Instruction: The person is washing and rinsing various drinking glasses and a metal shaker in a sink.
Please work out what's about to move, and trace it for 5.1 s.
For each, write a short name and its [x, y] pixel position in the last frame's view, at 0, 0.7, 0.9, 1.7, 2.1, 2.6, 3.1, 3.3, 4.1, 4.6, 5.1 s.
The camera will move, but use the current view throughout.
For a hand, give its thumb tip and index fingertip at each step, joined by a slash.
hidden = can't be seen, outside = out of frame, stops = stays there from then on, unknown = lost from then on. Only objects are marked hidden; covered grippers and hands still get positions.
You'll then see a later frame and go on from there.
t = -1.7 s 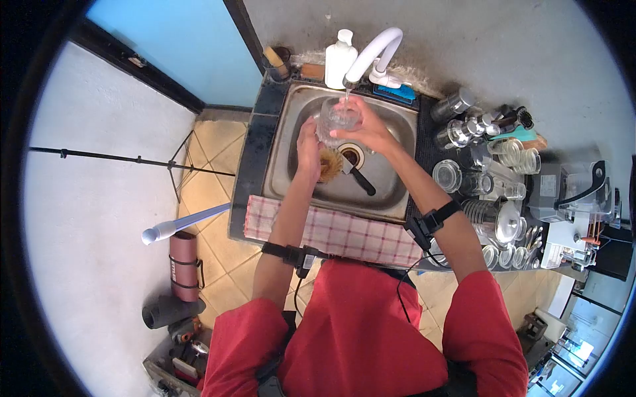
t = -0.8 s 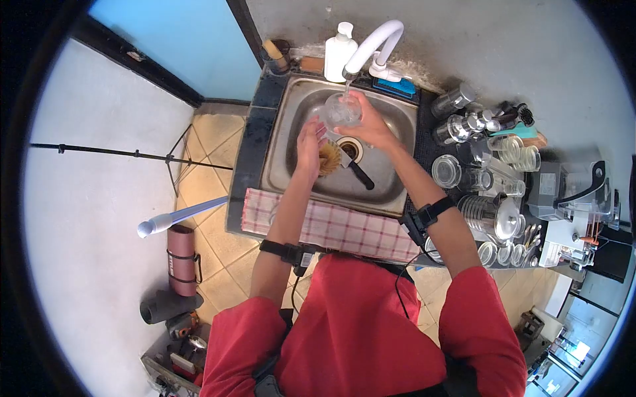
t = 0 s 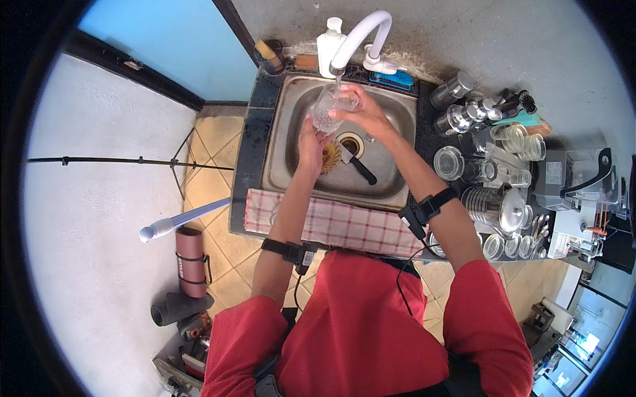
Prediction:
clear textured drinking glass: [333, 108] [333, 103] [333, 104] [343, 104] [360, 126] [387, 139] [349, 119] [350, 118] [345, 109] [338, 120] [385, 177]
left hand: [309, 112]/[320, 109] [311, 106]/[325, 101] [312, 112]/[324, 109] [323, 117]/[327, 109] [329, 130]/[331, 116] [344, 143]/[352, 139] [333, 139]/[339, 136] [326, 135]/[325, 131] [329, 108]/[323, 95] [315, 115]/[322, 111] [355, 148]/[359, 144]
right hand: [331, 112]/[339, 85] [332, 104]/[346, 84] [325, 115]/[345, 80] [331, 119]/[352, 83] [349, 136]/[367, 107] [374, 146]/[396, 129] [347, 132]/[355, 100] [341, 129]/[359, 102] [344, 111]/[364, 95] [335, 131]/[349, 96] [372, 162]/[393, 165]

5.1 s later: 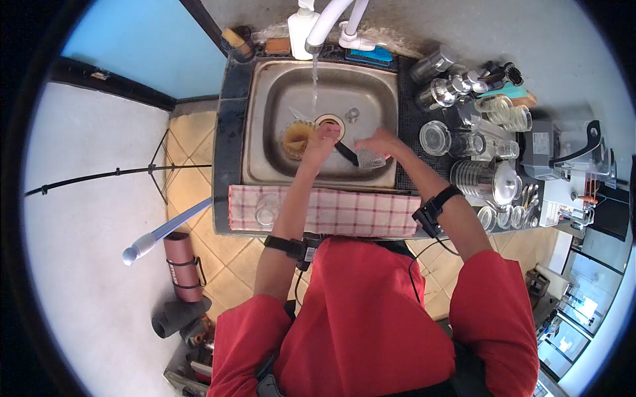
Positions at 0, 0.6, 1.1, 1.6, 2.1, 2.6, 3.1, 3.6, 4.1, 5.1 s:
clear textured drinking glass: [371, 158] [363, 98] [329, 108] [313, 89] [311, 118] [329, 118] [352, 109] [344, 134] [302, 209] [325, 193]
left hand: [336, 130]/[340, 126] [343, 136]/[340, 125] [339, 114]/[307, 97] [319, 95]/[289, 82] [328, 118]/[292, 97] [342, 119]/[313, 99] [353, 128]/[343, 111] [302, 161]/[296, 147] [276, 202]/[267, 183] [332, 172]/[331, 167]
right hand: [356, 144]/[377, 145] [354, 104]/[355, 75] [336, 87]/[329, 101] [344, 68]/[349, 75] [369, 46]/[374, 34] [339, 140]/[331, 99] [343, 137]/[356, 101] [339, 150]/[350, 114] [310, 223]/[291, 191] [340, 204]/[329, 185]

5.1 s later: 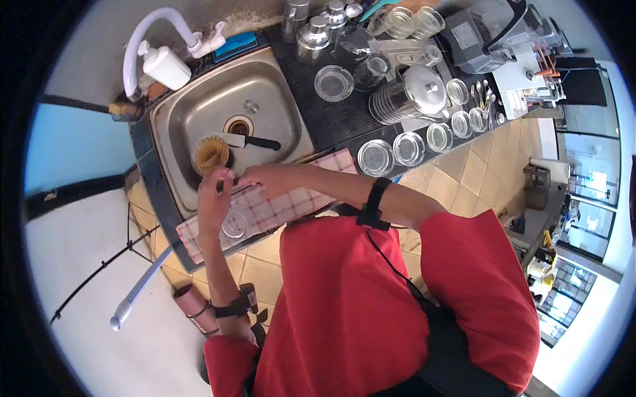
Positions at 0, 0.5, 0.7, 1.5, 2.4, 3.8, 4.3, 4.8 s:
clear textured drinking glass: [243, 194] [230, 224] stops
tall faceted drinking glass: [372, 71] [372, 71] [372, 71] [372, 71] [365, 66] [186, 128] [177, 125] [177, 116]
left hand: [230, 174]/[227, 170] [285, 136]/[289, 128] [299, 135]/[302, 126] [253, 166]/[254, 154] [239, 171]/[242, 161] [179, 125]/[193, 123] [164, 120]/[187, 116] [151, 123]/[183, 106]
right hand: [258, 197]/[241, 185] [310, 110]/[305, 109] [335, 67]/[331, 66] [366, 77]/[373, 58] [372, 64]/[381, 43] [215, 55]/[211, 32] [220, 48]/[214, 24] [221, 52]/[214, 27]

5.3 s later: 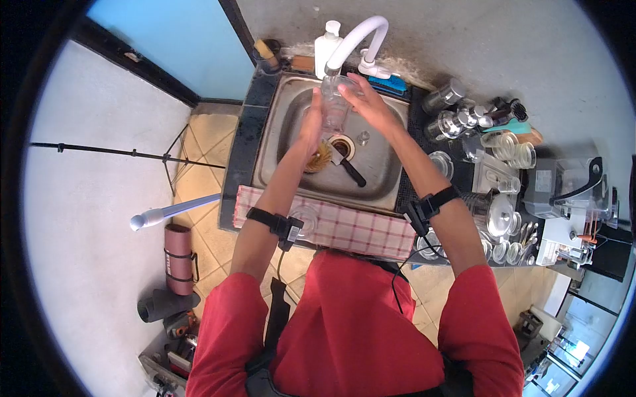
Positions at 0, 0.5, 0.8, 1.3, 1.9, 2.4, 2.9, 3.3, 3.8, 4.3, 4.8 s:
tall faceted drinking glass: [337, 103] [324, 108] [328, 108] [330, 108] [343, 102] [331, 104] [313, 103] [320, 116] [322, 113] [333, 112] [332, 115]
left hand: [314, 85]/[336, 98] [300, 99]/[312, 102] [305, 102]/[311, 105] [308, 101]/[312, 105] [324, 92]/[322, 82] [322, 97]/[309, 83] [286, 100]/[303, 100] [293, 109]/[300, 109] [296, 113]/[302, 110] [296, 115]/[305, 112] [299, 119]/[307, 116]
right hand: [340, 85]/[351, 73] [333, 95]/[345, 84] [355, 88]/[363, 82] [380, 76]/[384, 71] [366, 91]/[355, 94] [357, 94]/[340, 96] [316, 117]/[325, 82] [319, 122]/[323, 94] [324, 131]/[326, 95] [330, 131]/[334, 94] [334, 132]/[340, 93]

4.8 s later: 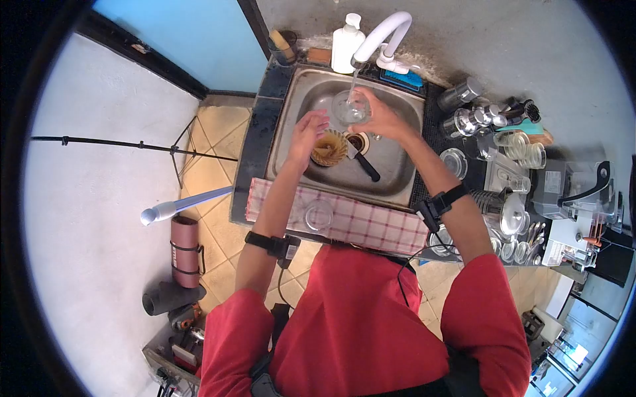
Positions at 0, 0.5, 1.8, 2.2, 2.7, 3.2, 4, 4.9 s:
tall faceted drinking glass: [351, 108] [352, 107] [345, 94] [335, 112] [356, 102] [338, 104] [355, 102] [358, 149]
left hand: [318, 112]/[326, 109] [317, 112]/[324, 109] [325, 112]/[327, 85] [320, 107]/[322, 93] [334, 114]/[341, 113] [319, 111]/[319, 100] [337, 116]/[331, 92] [358, 160]/[352, 132]
right hand: [353, 126]/[360, 87] [354, 129]/[354, 89] [337, 105]/[358, 72] [333, 104]/[342, 91] [357, 120]/[356, 88] [345, 104]/[354, 90] [375, 88]/[353, 106] [407, 88]/[411, 82]

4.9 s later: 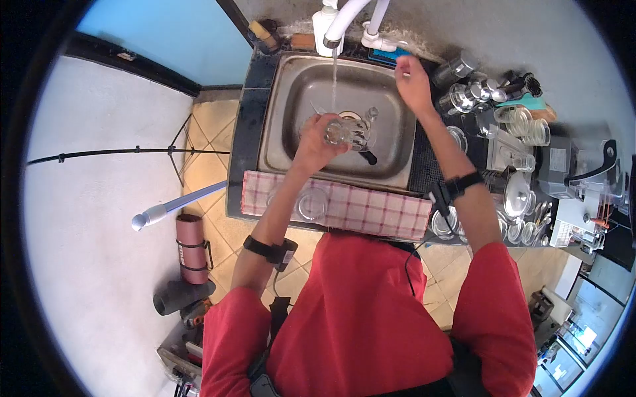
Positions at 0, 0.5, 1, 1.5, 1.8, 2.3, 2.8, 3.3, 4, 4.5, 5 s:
tall faceted drinking glass: [346, 133] [356, 148] [367, 153] [359, 195] [354, 202] [354, 206] [367, 202] [361, 208] stops
clear drinking glass: [523, 162] [523, 162] [523, 162] [523, 162] [523, 162] [523, 162] [523, 162] [523, 162] [523, 162] [519, 162] [545, 170]
left hand: [348, 144]/[338, 116] [358, 164]/[353, 132] [372, 170]/[371, 136] [368, 222]/[368, 193] [364, 224]/[368, 198] [367, 227]/[373, 202] [374, 223]/[380, 201] [361, 212]/[373, 198] [388, 215]/[390, 205] [418, 232]/[411, 217] [442, 217]/[435, 203]
right hand: [395, 65]/[399, 59] [396, 50]/[398, 39] [382, 172]/[368, 139] [363, 223]/[368, 186] [360, 226]/[365, 191] [368, 227]/[364, 192] [390, 205]/[380, 187] [424, 185]/[418, 171] [536, 161]/[538, 150] [518, 164]/[523, 149] [546, 173]/[550, 157]

